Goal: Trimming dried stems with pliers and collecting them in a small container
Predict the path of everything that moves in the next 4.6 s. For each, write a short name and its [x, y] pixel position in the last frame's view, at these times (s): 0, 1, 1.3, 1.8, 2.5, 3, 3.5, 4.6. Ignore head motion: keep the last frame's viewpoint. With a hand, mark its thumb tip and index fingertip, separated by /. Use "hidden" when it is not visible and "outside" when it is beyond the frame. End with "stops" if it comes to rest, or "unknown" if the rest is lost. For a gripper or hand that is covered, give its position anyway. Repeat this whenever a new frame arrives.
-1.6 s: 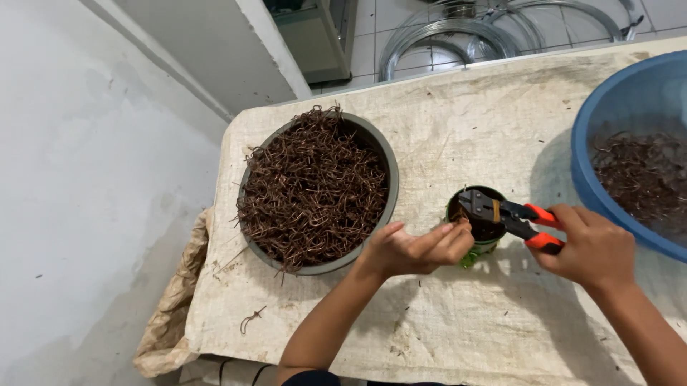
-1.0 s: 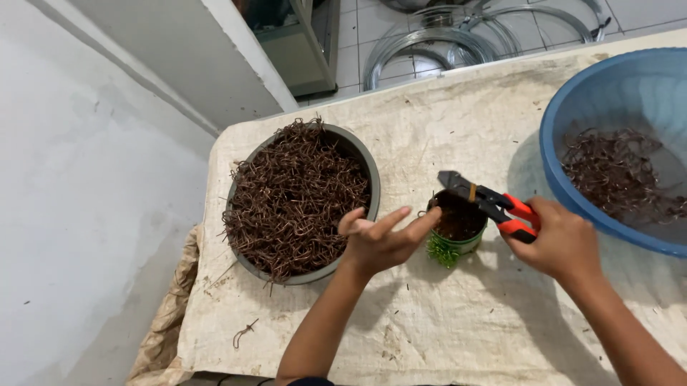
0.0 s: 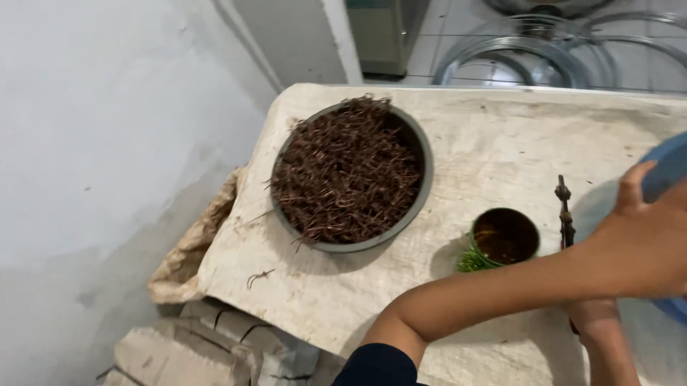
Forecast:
red and black cutting pliers: [568, 231] [561, 238] [567, 237] [565, 235] [566, 236] [563, 236] [566, 260] [548, 265]
brown wire-like stem piece: hidden hidden hidden [401, 163] [504, 201] [502, 193] [506, 193] [520, 191]
left hand: [681, 257]/outside [396, 179]/[395, 174] [402, 174]/[404, 168] [401, 164]/[402, 158] [502, 204]/[506, 187] [498, 214]/[502, 196] [496, 203]/[495, 192] [508, 198]/[508, 205]
right hand: [547, 275]/[551, 275] [540, 268]/[548, 269] [546, 269]/[551, 265] [546, 267]/[551, 265] [544, 266]/[549, 265] [542, 264]/[549, 262] [543, 292]/[559, 290] [523, 298]/[558, 283]

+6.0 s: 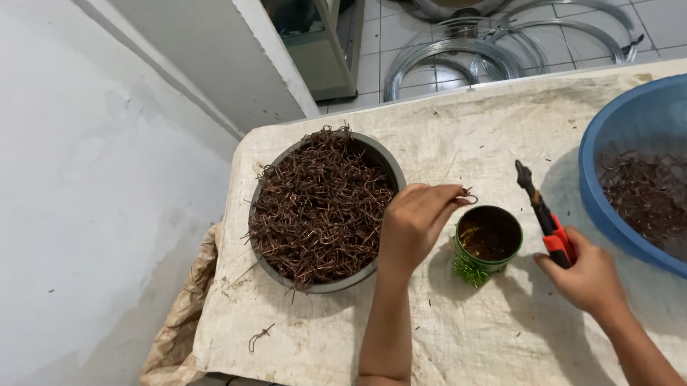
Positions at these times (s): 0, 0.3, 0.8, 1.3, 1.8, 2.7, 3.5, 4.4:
red and black cutting pliers: [544, 217] [542, 215] [537, 216] [545, 228] [540, 221] [534, 220] [544, 239] [528, 224]
brown wire-like stem piece: [469, 195] [474, 176] [554, 98] hidden hidden hidden hidden hidden
brown wire-like stem piece: hidden hidden hidden hidden hidden [434, 171] [476, 201] [469, 206]
left hand: [463, 206]/[460, 190] [466, 179]/[466, 167] [553, 82]/[549, 91] [625, 187]/[624, 149] [369, 184]/[358, 187] [424, 184]/[422, 175] [473, 221]/[457, 227] [479, 223]/[462, 231]
right hand: [537, 258]/[552, 258] [534, 253]/[547, 252] [533, 253]/[545, 251] [537, 256]/[546, 253] [535, 257]/[551, 261] [530, 257]/[543, 252] [557, 278]/[576, 249] [560, 264]/[562, 218]

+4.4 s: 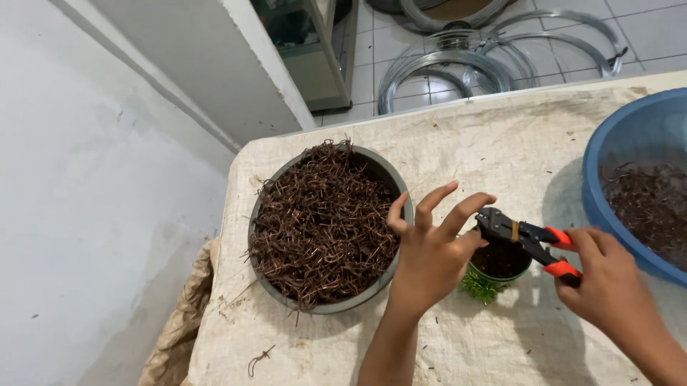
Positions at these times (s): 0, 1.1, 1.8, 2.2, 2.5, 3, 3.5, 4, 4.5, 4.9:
red and black cutting pliers: [534, 240] [528, 233] [522, 239] [519, 242] [538, 249] [559, 231] [548, 234] [565, 284] [572, 271] [584, 241]
brown wire-like stem piece: [479, 226] [477, 222] [483, 232] [475, 224] [482, 213] [469, 203] [467, 195] hidden hidden hidden
left hand: [489, 243]/[472, 252] [479, 234]/[470, 243] [485, 242]/[474, 247] [478, 236]/[470, 235] [476, 229]/[467, 229] [462, 215]/[458, 217] [461, 213]/[455, 211] [612, 221]/[627, 224] unknown
right hand: [567, 282]/[567, 235] [553, 257]/[572, 245] [552, 254]/[572, 257] [535, 272]/[551, 263] [536, 289]/[545, 286] [596, 282]/[552, 257] [568, 279]/[542, 252] [565, 269]/[551, 273] [575, 286]/[562, 274] [579, 293]/[560, 262]

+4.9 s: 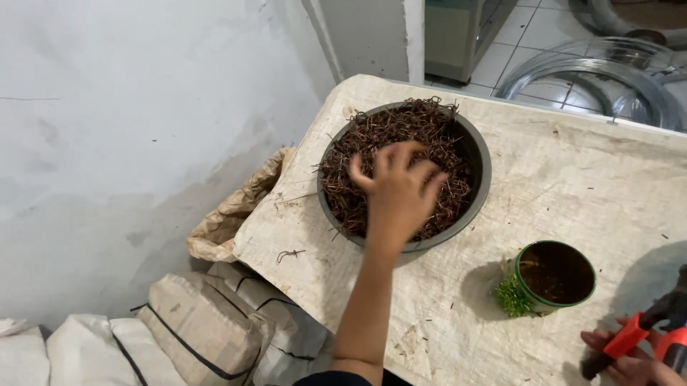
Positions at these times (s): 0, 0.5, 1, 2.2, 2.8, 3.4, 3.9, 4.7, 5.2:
red and black cutting pliers: [660, 314] [659, 314] [660, 315] [667, 314] [683, 330] [654, 323] [636, 329] [620, 322] [619, 327]
looped brown wire-like stem piece: hidden hidden hidden [575, 199] [598, 214] [596, 214] [601, 217] [588, 208] [580, 202]
left hand: [448, 180]/[441, 173] [420, 176]/[403, 181] [413, 183]/[407, 180] [548, 196]/[548, 187] [583, 211]/[582, 203] [577, 212]/[577, 207] [580, 217]/[580, 211] [565, 209]/[565, 202] [555, 204]/[557, 198]
right hand: [618, 358]/[615, 321] [611, 350]/[614, 326] [615, 354]/[616, 327] [618, 349]/[624, 330] [670, 369]/[636, 339] [632, 377]/[605, 337] [608, 353]/[595, 358] [634, 364]/[640, 372] [592, 331]/[601, 364]

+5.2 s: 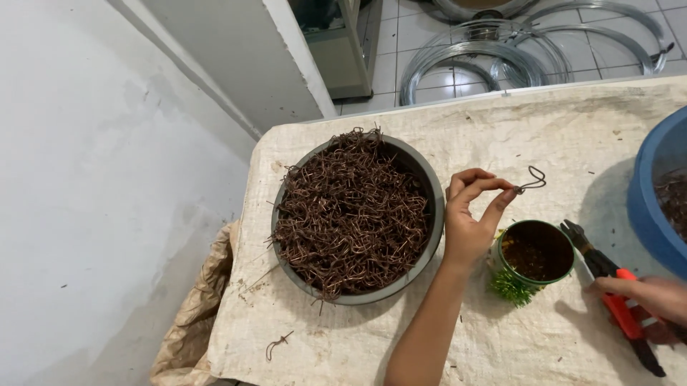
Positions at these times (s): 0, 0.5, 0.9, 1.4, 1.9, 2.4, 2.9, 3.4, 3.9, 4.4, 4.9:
red and black cutting pliers: [602, 267] [623, 274] [620, 282] [607, 286] [601, 285] [597, 289] [599, 276] [591, 260] [578, 255] [611, 258] [576, 243]
looped brown wire-like stem piece: [530, 182] [539, 187] [572, 207] [582, 214] [578, 222] [565, 245] [580, 240] [567, 226] [563, 227] [575, 217] hidden
left hand: [511, 192]/[509, 185] [519, 196]/[517, 189] [549, 210]/[546, 204] [556, 216]/[554, 208] [553, 218]/[550, 209] [576, 270]/[583, 223] [575, 258]/[577, 245] [570, 239]/[568, 234] [563, 232]/[557, 230] [572, 227]/[570, 221] outside
right hand: [584, 281]/[606, 307] [594, 295]/[612, 310] [597, 308]/[605, 326] [593, 319]/[585, 328] [578, 324]/[588, 331] [574, 318]/[592, 324] [571, 295]/[598, 307] [580, 276]/[596, 278] [576, 279]/[594, 270] [585, 274]/[593, 290] [582, 272]/[590, 287]

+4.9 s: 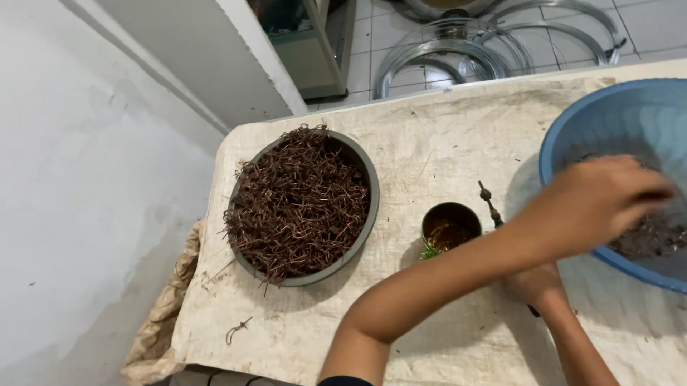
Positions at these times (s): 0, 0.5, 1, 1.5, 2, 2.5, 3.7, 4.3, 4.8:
red and black cutting pliers: [498, 222] [506, 229] [500, 230] [500, 229] [499, 231] [503, 233] [496, 259] [500, 251] [497, 244]
brown wire-like stem piece: hidden hidden hidden hidden hidden [358, 191] [450, 204] [464, 205] [469, 206]
left hand: [653, 208]/[662, 196] [493, 191]/[502, 172] [323, 191]/[320, 179] [325, 196]/[323, 192] [320, 193]/[320, 191] [347, 191]/[344, 186] [446, 209]/[442, 217] [460, 213]/[456, 218] [464, 210]/[460, 217]
right hand: [502, 247]/[510, 260] [504, 250]/[506, 263] [498, 255]/[502, 261] [496, 253]/[503, 261] [495, 254]/[502, 265] [501, 259]/[503, 255] [484, 287]/[490, 281] [484, 261]/[500, 271] [492, 261]/[503, 263]

